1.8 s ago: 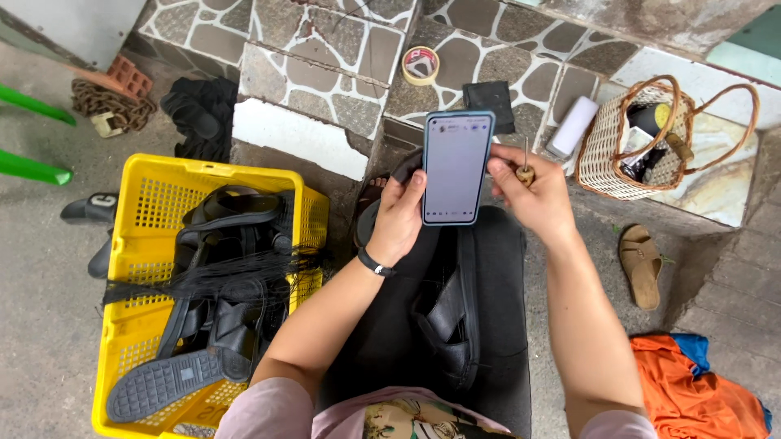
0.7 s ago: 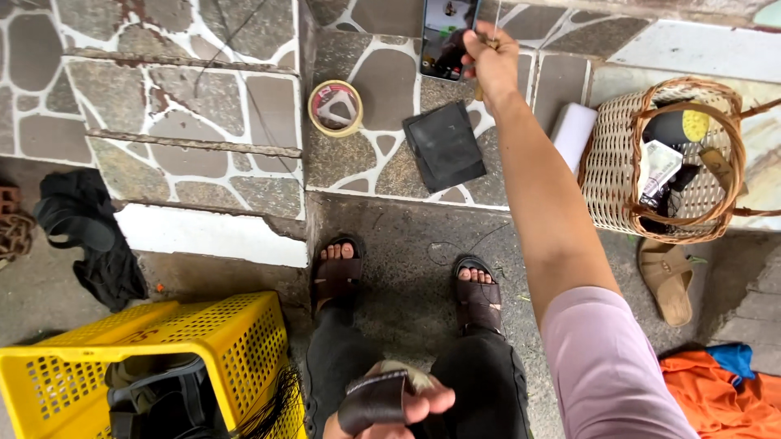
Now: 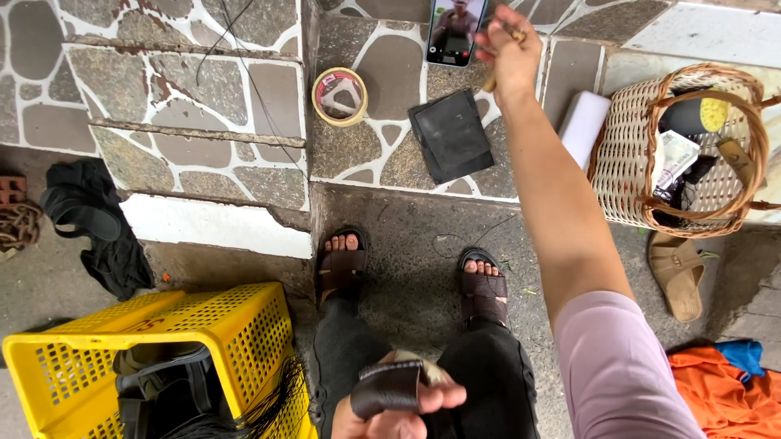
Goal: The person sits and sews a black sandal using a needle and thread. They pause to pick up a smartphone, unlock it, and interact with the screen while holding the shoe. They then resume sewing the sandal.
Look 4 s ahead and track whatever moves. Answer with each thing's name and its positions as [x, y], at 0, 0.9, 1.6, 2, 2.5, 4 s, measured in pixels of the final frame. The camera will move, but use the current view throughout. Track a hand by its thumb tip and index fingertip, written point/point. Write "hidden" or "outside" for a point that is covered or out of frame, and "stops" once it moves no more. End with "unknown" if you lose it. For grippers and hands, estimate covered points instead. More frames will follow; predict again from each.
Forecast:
wooden-handled sewing awl: [500, 61] outside outside outside outside hidden
left hand: [422, 417]/[432, 390] outside outside outside outside outside
right hand: [496, 29]/[497, 13] outside outside outside outside outside

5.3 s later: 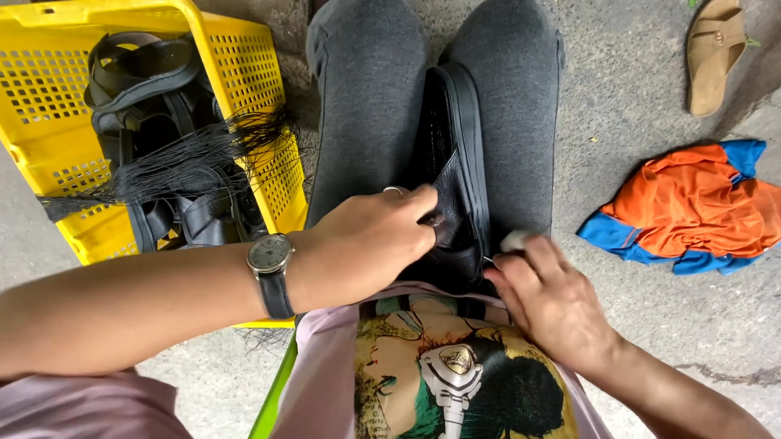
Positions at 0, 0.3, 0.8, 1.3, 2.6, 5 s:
wooden-handled sewing awl: [494, 262] [491, 261] [496, 258] [494, 256] [525, 248] [566, 201]
black cross-strap sandal: [459, 177] [459, 169] [458, 158] [461, 159] [474, 161] [497, 110]
left hand: [407, 243]/[401, 253] [433, 234]/[416, 254] [430, 230]/[427, 238] [440, 231]/[431, 236] [441, 196]/[447, 197] [420, 155]/[384, 144]
right hand: [490, 276]/[503, 265] [489, 277]/[498, 260] [487, 268]/[500, 254] [487, 265]/[499, 253] [500, 256]/[519, 266] [533, 228]/[543, 156]

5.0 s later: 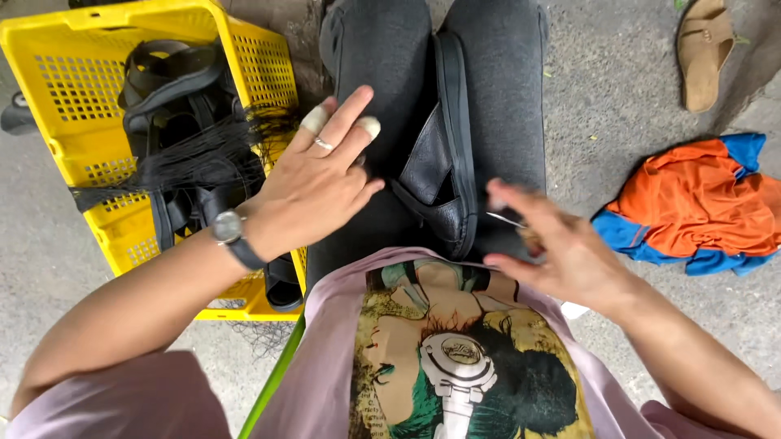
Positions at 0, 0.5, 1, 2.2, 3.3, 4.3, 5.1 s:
wooden-handled sewing awl: [525, 232] [494, 244] [515, 204] [479, 215] [479, 221] [473, 245] hidden
black cross-strap sandal: [444, 149] [444, 149] [437, 132] [451, 109] [448, 140] [448, 152] [440, 141]
strand of black sewing thread: hidden hidden [549, 170] [586, 171] [588, 176] [551, 194] [550, 210]
left hand: [385, 191]/[353, 182] [412, 19]/[438, 79] [451, 255]/[403, 213] [452, 207]/[441, 193] [441, 196]/[428, 190] [418, 186]/[412, 190] [185, 85]/[191, 67]
right hand: [499, 257]/[501, 190] [481, 215]/[455, 195] [505, 220]/[469, 198] [467, 227]/[476, 211] [469, 231]/[482, 214] [471, 267]/[463, 269] unknown

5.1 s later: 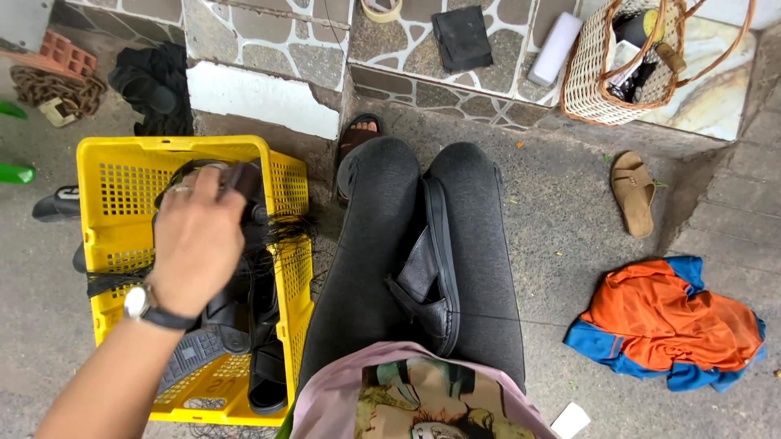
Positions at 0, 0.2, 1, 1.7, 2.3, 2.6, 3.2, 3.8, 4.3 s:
wooden-handled sewing awl: hidden hidden [466, 333] [487, 337] [473, 302] [465, 303] [456, 320] [468, 330] [458, 318]
black cross-strap sandal: [432, 268] [432, 268] [432, 268] [432, 268] [435, 242] stops
left hand: [248, 215]/[255, 203] [357, 277]/[365, 241] [434, 274]/[449, 298] [318, 235]/[304, 228] [444, 339]/[405, 299] [443, 341]/[420, 281] [448, 347]/[432, 284] [446, 320]/[434, 312] [422, 296]/[407, 295]

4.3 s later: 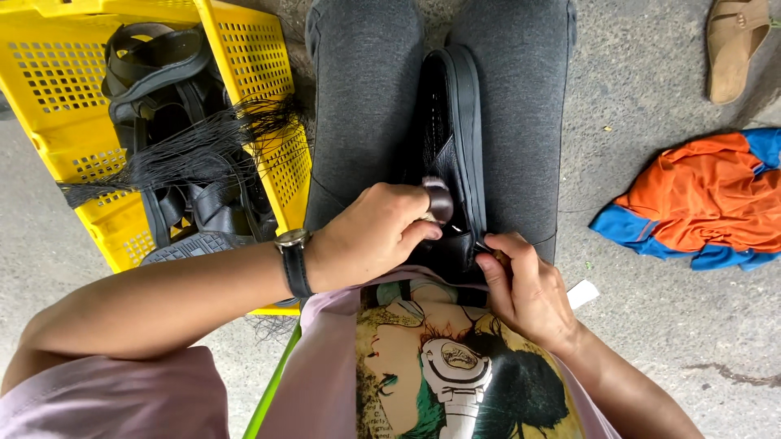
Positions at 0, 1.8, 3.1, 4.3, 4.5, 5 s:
wooden-handled sewing awl: [486, 248] hidden [496, 208] [487, 213] [486, 216] [483, 224]
black cross-strap sandal: [458, 159] [450, 168] [452, 141] [461, 146] [456, 144] [454, 150]
strand of black sewing thread: hidden hidden [545, 142] [541, 175] [542, 180] [536, 185]
left hand: [442, 230]/[422, 229] [245, 124]/[267, 51] [449, 250]/[427, 177] [459, 209]/[440, 201] [476, 246]/[486, 234] [441, 214]/[423, 221]

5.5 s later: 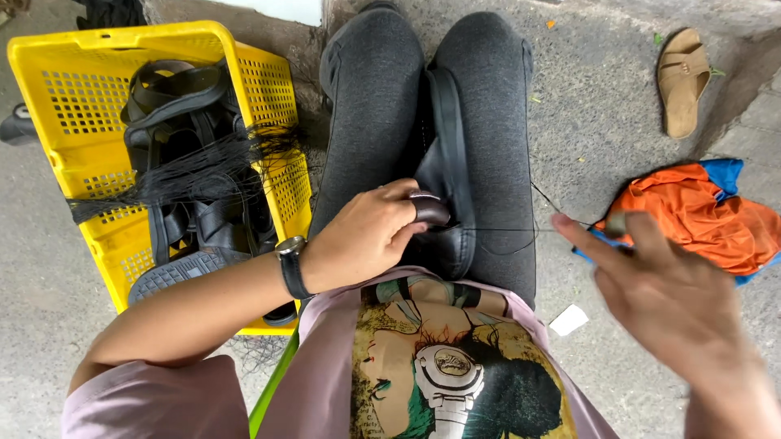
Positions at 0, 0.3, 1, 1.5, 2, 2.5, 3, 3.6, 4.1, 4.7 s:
wooden-handled sewing awl: [583, 228] [498, 277] [553, 232] [599, 194] [480, 252] [476, 215] [468, 219] [476, 236] [457, 229] [461, 228]
black cross-strap sandal: [447, 173] [446, 175] [439, 170] [439, 170] [439, 170] [439, 170] [438, 159] [445, 166] [429, 157] [435, 159]
strand of black sewing thread: [506, 232] [521, 231] [553, 231] [511, 188] hidden hidden hidden hidden hidden hidden
left hand: [424, 228]/[418, 228] [404, 212]/[400, 216] [323, 181]/[336, 165] [385, 200]/[362, 186] [420, 135]/[442, 173] [386, 190]/[388, 146] [448, 260]/[419, 198] [445, 220]/[431, 208] [431, 222]/[439, 220] [416, 226]/[400, 230]
right hand: [607, 260]/[566, 221] [474, 283]/[484, 298] outside/[778, 288] [567, 201]/[577, 127] [471, 219]/[442, 204] [501, 225]/[466, 206] [512, 228]/[464, 211] [476, 250]/[469, 227] [466, 244]/[457, 223] [463, 243]/[465, 220]

